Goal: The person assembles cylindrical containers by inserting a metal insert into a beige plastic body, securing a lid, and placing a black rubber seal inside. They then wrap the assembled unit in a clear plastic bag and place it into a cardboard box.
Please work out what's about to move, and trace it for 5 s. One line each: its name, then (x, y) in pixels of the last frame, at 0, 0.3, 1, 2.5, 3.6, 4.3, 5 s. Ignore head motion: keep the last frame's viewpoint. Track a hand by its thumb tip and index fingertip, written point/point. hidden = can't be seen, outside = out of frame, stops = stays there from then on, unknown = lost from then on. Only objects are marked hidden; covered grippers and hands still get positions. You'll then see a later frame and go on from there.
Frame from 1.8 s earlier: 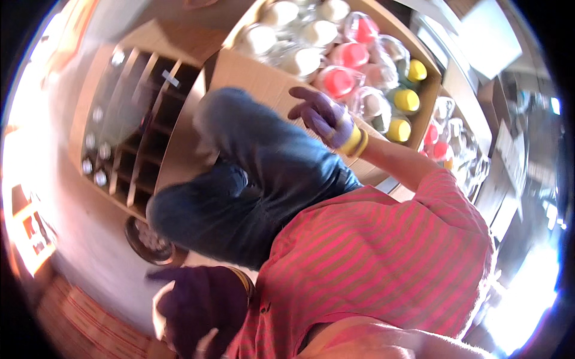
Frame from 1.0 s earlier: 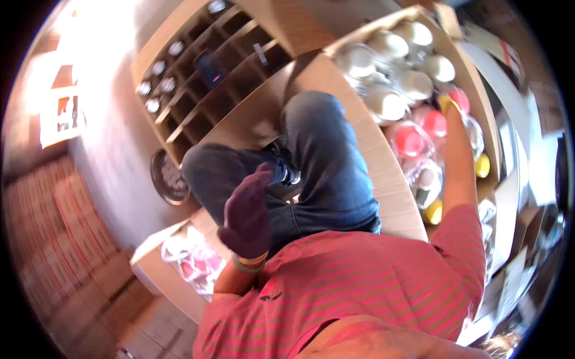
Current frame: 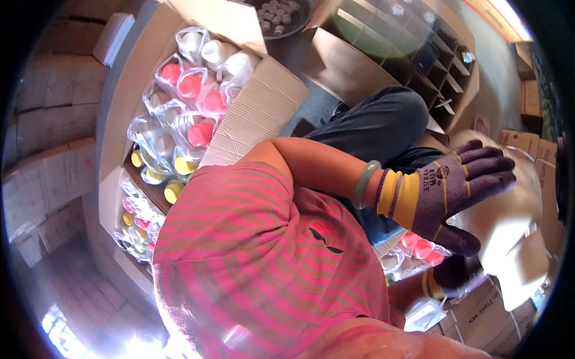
beige plastic flask body: (499, 202) (433, 136) (439, 190) (391, 159) (374, 176) (392, 184) (383, 183)
round beige base lid: hidden hidden (435, 107) (415, 118) (410, 147) (428, 142) (424, 138)
black round seal plug: hidden hidden hidden (405, 111) hidden (432, 139) (427, 134)
beige cup cap: (523, 274) (501, 179) (443, 278) (385, 205) hidden hidden hidden
clear plastic bag: (476, 148) (398, 91) (422, 134) hidden hidden hidden hidden
left hand: (466, 254)/(511, 180) (398, 205)/(422, 99) (411, 133)/(415, 111) (411, 114)/(412, 106) (440, 112)/(445, 129) (332, 46)/outside outside
right hand: (470, 255)/(487, 250) (484, 255)/(501, 221) (438, 251)/(459, 242) (353, 210)/(359, 196) (413, 173)/(436, 130) (504, 208)/(507, 170) (524, 251)/(545, 210)

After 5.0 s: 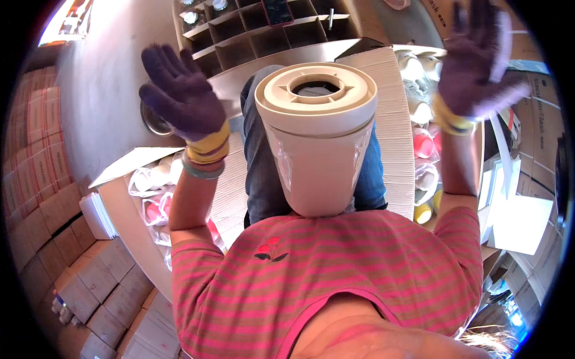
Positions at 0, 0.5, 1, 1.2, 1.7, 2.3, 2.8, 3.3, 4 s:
beige plastic flask body: (319, 171) (314, 163) (316, 164) (308, 174) (328, 171) (324, 168) (324, 165) (335, 147) (335, 147)
round beige base lid: (316, 95) (314, 106) (320, 105) (300, 128) (330, 104) (327, 96) (324, 93) (277, 18) (231, 21)
black round seal plug: (315, 89) (312, 99) (320, 98) (322, 98) (328, 99) (326, 92) (321, 88) (285, 18) (241, 20)
left hand: (137, 100)/(146, 52) (309, 178)/(257, 108) (313, 178)/(262, 104) (281, 157)/(257, 100) (341, 197)/(328, 102) (347, 217)/(355, 128) (330, 184)/(322, 86) (251, 35)/(239, 2) (237, 46)/(211, 27)

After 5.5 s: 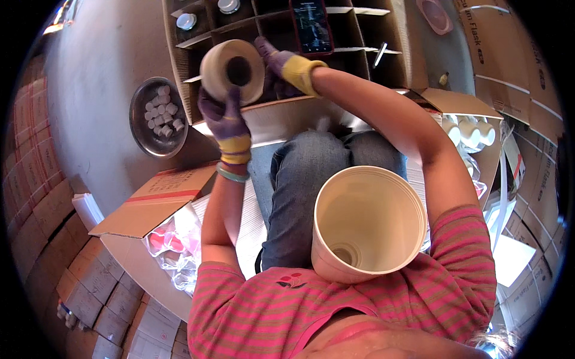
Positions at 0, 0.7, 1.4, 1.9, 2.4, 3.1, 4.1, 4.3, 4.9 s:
beige plastic flask body: (367, 226) (367, 226) (367, 226) (360, 230) (394, 236) (394, 238) (388, 241) (392, 232) (406, 221)
round beige base lid: (232, 72) (211, 82) stops
black round seal plug: (238, 71) (223, 77) (208, 83) stops
shiny silver flask insert: (228, 5) (275, 35) (412, 189) (416, 216) (427, 277) hidden hidden hidden hidden
beige cup cap: hidden hidden hidden (344, 310) (338, 312) (316, 274) (336, 294) (303, 274) hidden
left hand: (233, 89)/(215, 83) (240, 7)/(229, 2) (354, 250)/(386, 266) (361, 283)/(338, 225) (392, 288)/(411, 265) (377, 298)/(405, 280) (333, 307)/(339, 302) (302, 289)/(298, 255) (374, 317)/(371, 314)
right hand: (255, 39)/(260, 77) (346, 60)/(336, 89) (503, 102)/(417, 44) (436, 224)/(438, 163) (431, 265)/(438, 217) (435, 278)/(437, 236) (439, 258)/(434, 239) (438, 268)/(438, 248) (451, 243)/(439, 234)

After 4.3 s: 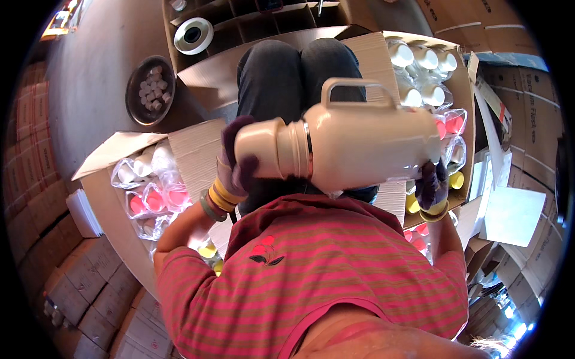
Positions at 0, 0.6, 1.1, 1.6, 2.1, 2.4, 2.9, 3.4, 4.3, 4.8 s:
beige plastic flask body: (368, 146) (376, 124) (377, 129) (380, 135) (384, 115) (397, 102) (413, 116) (399, 105) (317, 125) (316, 126)
beige cup cap: (258, 150) hidden hidden hidden hidden (307, 151) (272, 107) (302, 100) hidden hidden
left hand: (253, 158)/(251, 125) (353, 176)/(296, 55) (360, 213)/(274, 34) (346, 217)/(314, 64) (350, 189)/(300, 41) (344, 194)/(268, 32) (253, 109)/(242, 73) (308, 155)/(257, 77) (204, 45)/(201, 38) (203, 42)/(195, 30)
right hand: (432, 164)/(423, 145) (436, 135)/(415, 121) unknown

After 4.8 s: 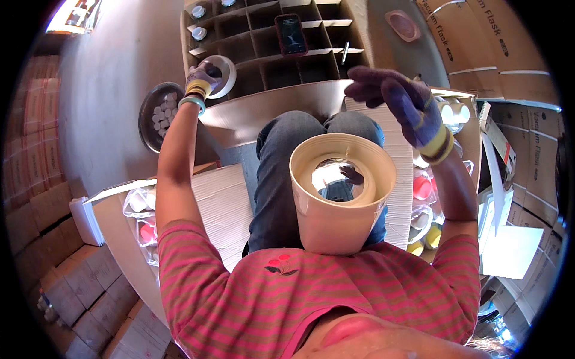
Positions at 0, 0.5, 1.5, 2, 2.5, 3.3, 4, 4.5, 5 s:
beige plastic flask body: (340, 197) (340, 197) (336, 215) (329, 218) (329, 222) (332, 228) (331, 229) stops
round beige base lid: (218, 76) (372, 67) (345, 171) (349, 166) (348, 169) (353, 177) (355, 182) (354, 188) (357, 185)
black round seal plug: (214, 72) (346, 40) (344, 161) (357, 161) (353, 162) (354, 172) (358, 175) stops
left hand: (222, 79)/(214, 62) (323, 68)/(348, 22) (293, 124)/(340, 127) (281, 127)/(294, 94) (303, 127)/(324, 96) (305, 145)/(331, 108) (323, 173)/(354, 103) (318, 157)/(355, 105) (334, 152)/(362, 101)
right hand: (380, 88)/(355, 72) outside (390, 204)/(370, 173) (409, 216)/(374, 166) (395, 179)/(371, 152) (395, 179)/(376, 153) (390, 158)/(376, 136) (391, 170)/(369, 150) (404, 162)/(373, 150)

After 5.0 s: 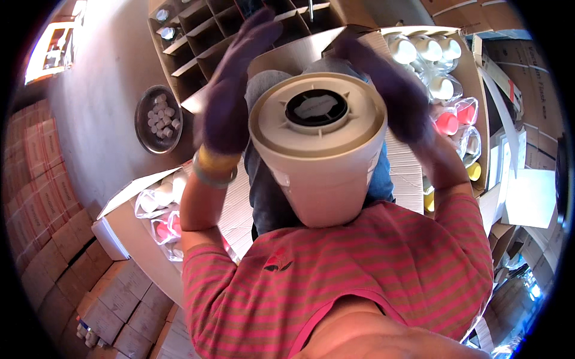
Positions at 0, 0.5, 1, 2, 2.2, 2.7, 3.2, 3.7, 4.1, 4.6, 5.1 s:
beige plastic flask body: (322, 187) (312, 171) (288, 112) (354, 245) (362, 250) (356, 246) (345, 248) (350, 252) (346, 251) (341, 244) (351, 250)
round beige base lid: (317, 117) (303, 110) (291, 69) (367, 212) (382, 207) (382, 204) (385, 202) (383, 212) (372, 217) (374, 192) (387, 211)
black round seal plug: (316, 108) (300, 104) (291, 64) (374, 204) (388, 195) (387, 196) (392, 191) (391, 199) (381, 197) (391, 178) (399, 189)
metal pronged key tool: (311, 11) (311, 11) (311, 19) (410, 230) (407, 215) (416, 209) (416, 185) (424, 204) hidden hidden hidden
left hand: (267, 82)/(293, 29) (250, 94)/(293, 38) (254, 66)/(274, 21) (326, 258)/(343, 210) (350, 246)/(354, 209) (360, 247)/(370, 219) (357, 236)/(365, 202) (345, 248)/(362, 215) (337, 246)/(354, 206) (379, 230)/(392, 197) (358, 242)/(375, 204)
right hand: (376, 88)/(341, 84) (346, 64)/(307, 68) (313, 12)/(309, 7) (412, 215)/(405, 208) (398, 199)/(399, 184) (430, 204)/(435, 191) (388, 177)/(396, 161) (413, 191)/(421, 158) (390, 184)/(390, 153) (415, 168)/(420, 151) (405, 186)/(412, 163)

